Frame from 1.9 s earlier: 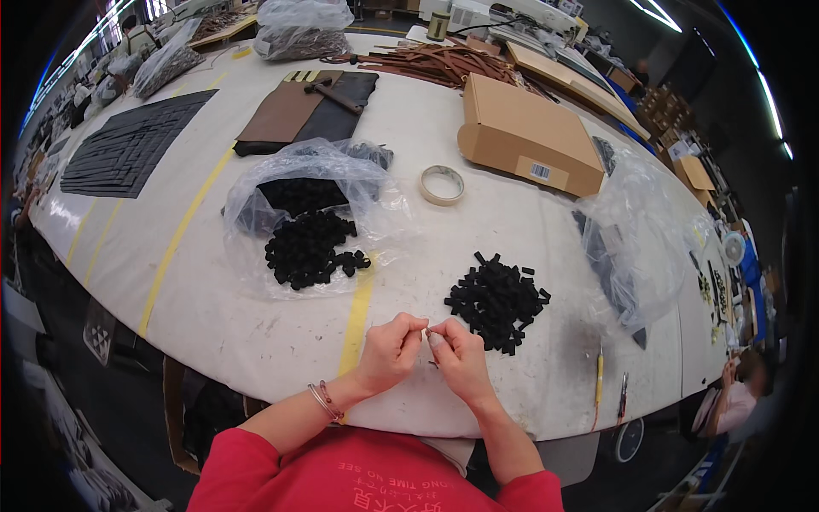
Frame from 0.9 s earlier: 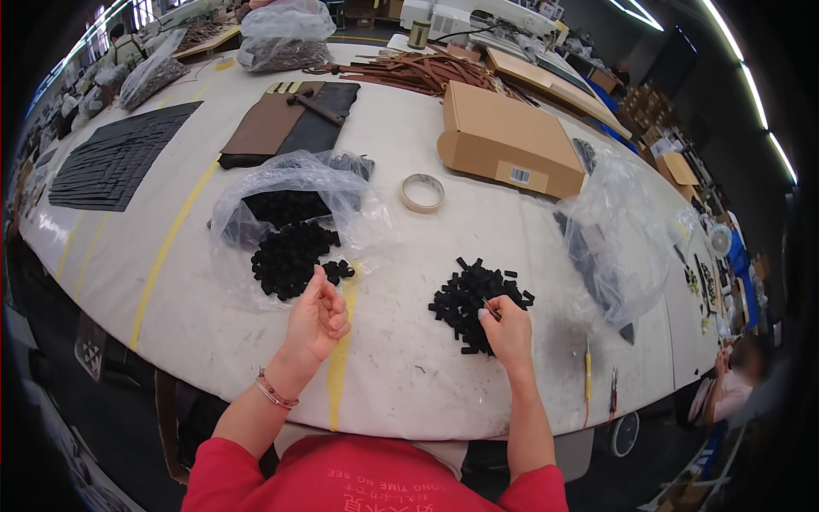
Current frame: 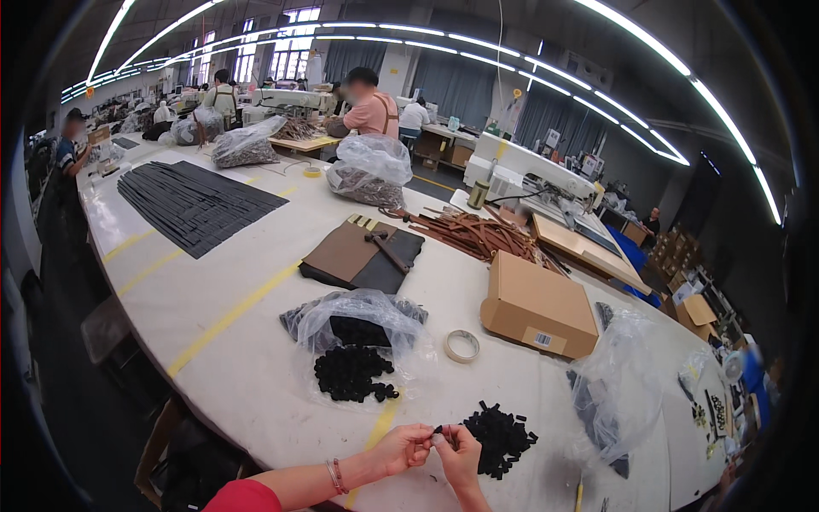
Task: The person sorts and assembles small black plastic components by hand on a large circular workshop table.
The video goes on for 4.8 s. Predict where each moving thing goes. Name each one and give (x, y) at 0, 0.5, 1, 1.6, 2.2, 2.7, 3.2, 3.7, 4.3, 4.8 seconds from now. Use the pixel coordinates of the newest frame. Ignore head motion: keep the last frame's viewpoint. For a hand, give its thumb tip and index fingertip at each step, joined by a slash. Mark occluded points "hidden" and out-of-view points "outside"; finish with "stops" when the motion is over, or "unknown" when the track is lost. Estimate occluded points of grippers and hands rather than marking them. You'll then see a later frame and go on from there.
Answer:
metal tweezers: (447, 438) (444, 447) (442, 453) (444, 443) (454, 454) (453, 461) (441, 465) (442, 456) (440, 456) (430, 462)
small black loop: (438, 430) (431, 439) (429, 445) (436, 437) (444, 448) (444, 453) (431, 457) (430, 464) (422, 455) (422, 456)
left hand: (427, 430)/(427, 433) (425, 435)/(425, 442) (422, 442)/(421, 449) (428, 440)/(425, 440) (436, 444)/(436, 448) (442, 452)/(441, 457) (429, 456)/(426, 457) (425, 466)/(425, 465) (421, 453)/(421, 451) (417, 455)/(425, 452)
right hand: (434, 436)/(438, 434) (432, 445)/(435, 439) (434, 451)/(434, 443) (438, 443)/(440, 446) (446, 454)/(449, 454) (445, 458)/(450, 457) (437, 459)/(440, 458) (436, 464)/(431, 460) (435, 454)/(435, 452) (435, 463)/(428, 463)

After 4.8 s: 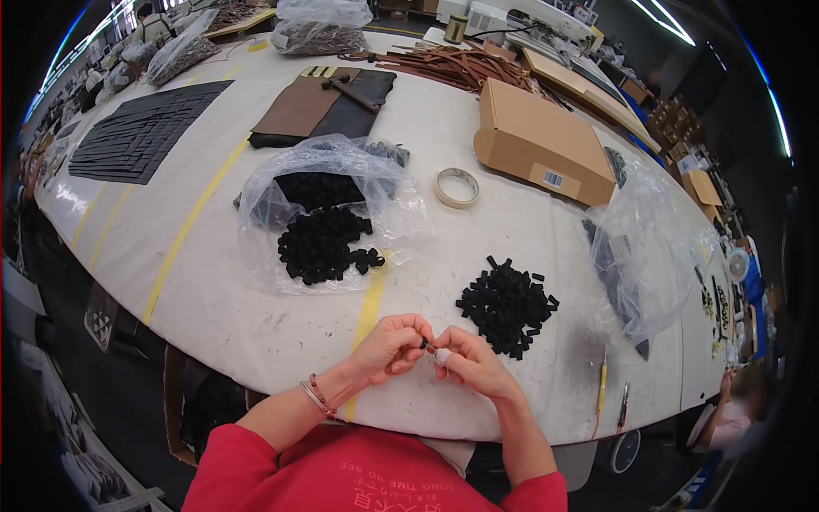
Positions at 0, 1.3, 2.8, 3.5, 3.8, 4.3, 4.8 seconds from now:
metal tweezers: (435, 351) (432, 344) (444, 309) (447, 319) (450, 324) (443, 343) (467, 323)
small black loop: hidden hidden (431, 322) (425, 316) (433, 315) (434, 329) (443, 342)
left hand: (419, 342)/(427, 338) (411, 329)/(423, 344) (422, 309)/(424, 308) (416, 309)/(422, 314) (425, 319)/(423, 323) (429, 322)/(426, 328) (437, 347)/(437, 344)
right hand: (440, 352)/(433, 351) (435, 346)/(439, 335) (438, 325)/(439, 317) (428, 325)/(426, 323) (436, 322)/(440, 325) (441, 331)/(442, 330) (450, 340)/(448, 332)

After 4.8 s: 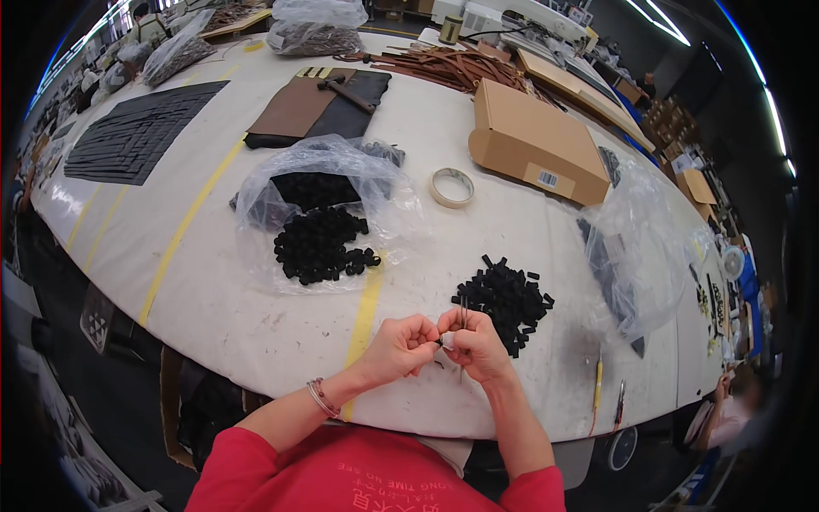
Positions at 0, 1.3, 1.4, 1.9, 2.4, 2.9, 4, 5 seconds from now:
metal tweezers: (463, 321) (432, 347) (432, 350) (437, 325) (440, 329) (461, 322) (450, 327) (448, 326)
small black loop: (439, 340) (422, 338) (421, 341) (430, 310) (423, 318) hidden hidden hidden
left hand: (433, 345)/(433, 343) (416, 337)/(424, 334) (416, 340)/(424, 336) (411, 320)/(417, 323) (416, 308)/(423, 329) (386, 283)/(391, 294) (425, 317)/(429, 318) (427, 314)/(434, 319)
right hand: (447, 338)/(444, 330) (438, 349)/(430, 350) (438, 351)/(430, 352) (437, 325)/(434, 324) (437, 335)/(439, 325) (460, 328)/(470, 321) (441, 325)/(441, 319) (444, 323)/(437, 323)

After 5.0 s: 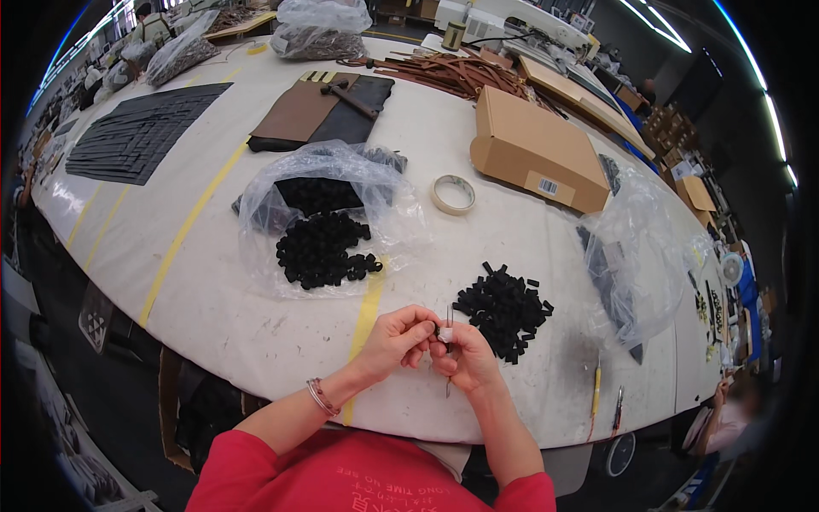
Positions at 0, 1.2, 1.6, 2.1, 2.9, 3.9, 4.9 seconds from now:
metal tweezers: (449, 333) (436, 348) (457, 331) (450, 335) (434, 349) (440, 331) (444, 352)
small black loop: (436, 332) (432, 336) (438, 345) (432, 336) (424, 343) (434, 318) (425, 357)
left hand: (428, 321)/(435, 325) (428, 330)/(424, 337) (434, 344)/(432, 343) (429, 339)/(428, 336) (420, 342)/(427, 339) (422, 340)/(429, 339) (416, 351)/(418, 367)
right hand: (445, 329)/(438, 329) (437, 339)/(440, 337) (444, 339)/(441, 336) (440, 336)/(443, 335) (443, 355)/(437, 354) (442, 330)/(439, 330) (432, 357)/(429, 343)

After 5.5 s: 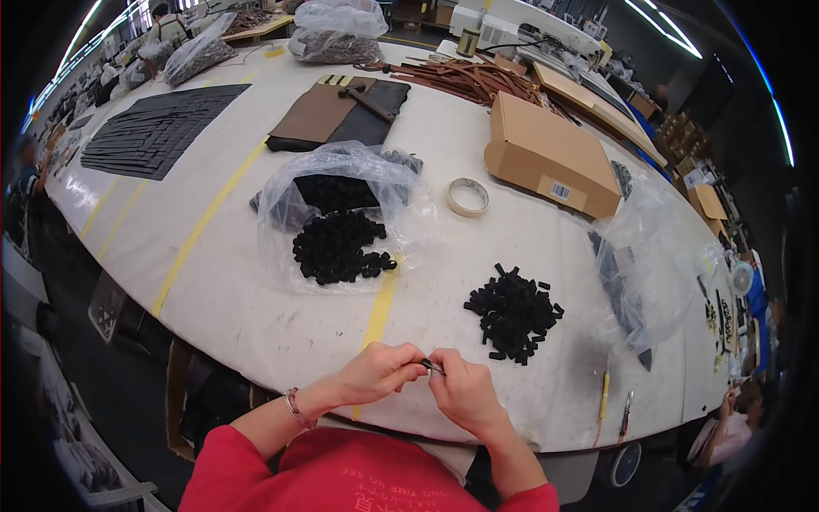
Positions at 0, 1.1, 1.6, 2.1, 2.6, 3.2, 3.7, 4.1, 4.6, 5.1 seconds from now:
metal tweezers: (435, 367) (432, 363) (430, 375) (433, 355) (432, 316) (513, 271) (482, 309) (464, 325) (460, 331) (442, 354)
small black loop: hidden hidden hidden hidden hidden hidden (459, 314) (439, 325) (444, 320) (437, 345)
pile of black loops: (338, 247) (338, 247) (338, 247) (338, 247) (339, 239) stops
left hand: (419, 367)/(422, 365) (413, 362)/(413, 359) (407, 350)/(411, 372) (378, 267)/(365, 249) (385, 252)/(383, 218) (376, 233)/(371, 202) (434, 312)/(438, 308) (435, 318)/(436, 321) (439, 328)/(433, 330) (435, 336)/(433, 340)
right hand: (434, 369)/(436, 356) (426, 365)/(421, 365) (422, 364)/(428, 358) (427, 356)/(430, 339) (418, 316)/(417, 297) (515, 282)/(519, 277) (462, 317)/(464, 318) (444, 331)/(441, 331) (447, 329)/(450, 330) (446, 343)/(445, 340)

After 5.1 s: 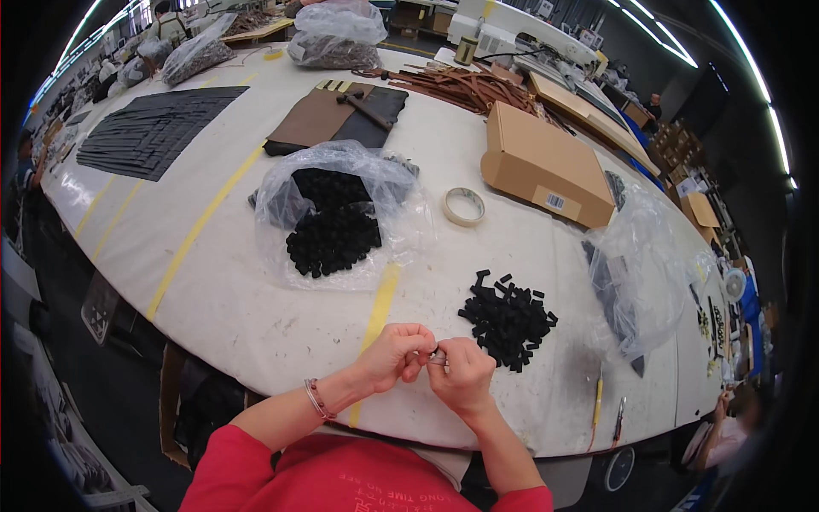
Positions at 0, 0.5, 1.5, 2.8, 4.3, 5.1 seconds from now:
metal tweezers: (439, 360) (458, 346) (432, 349) (439, 343) (447, 336) (445, 340)
left hand: (432, 342)/(430, 346) (433, 362)/(431, 361) (417, 344)/(423, 340) (419, 330)/(426, 347) (419, 324)/(420, 326) (423, 336)/(421, 337)
right hand: (443, 349)/(442, 346) (442, 356)/(440, 347) (438, 355)/(429, 359) (440, 346)/(444, 335) (430, 337)/(425, 337) (439, 336)/(442, 335)

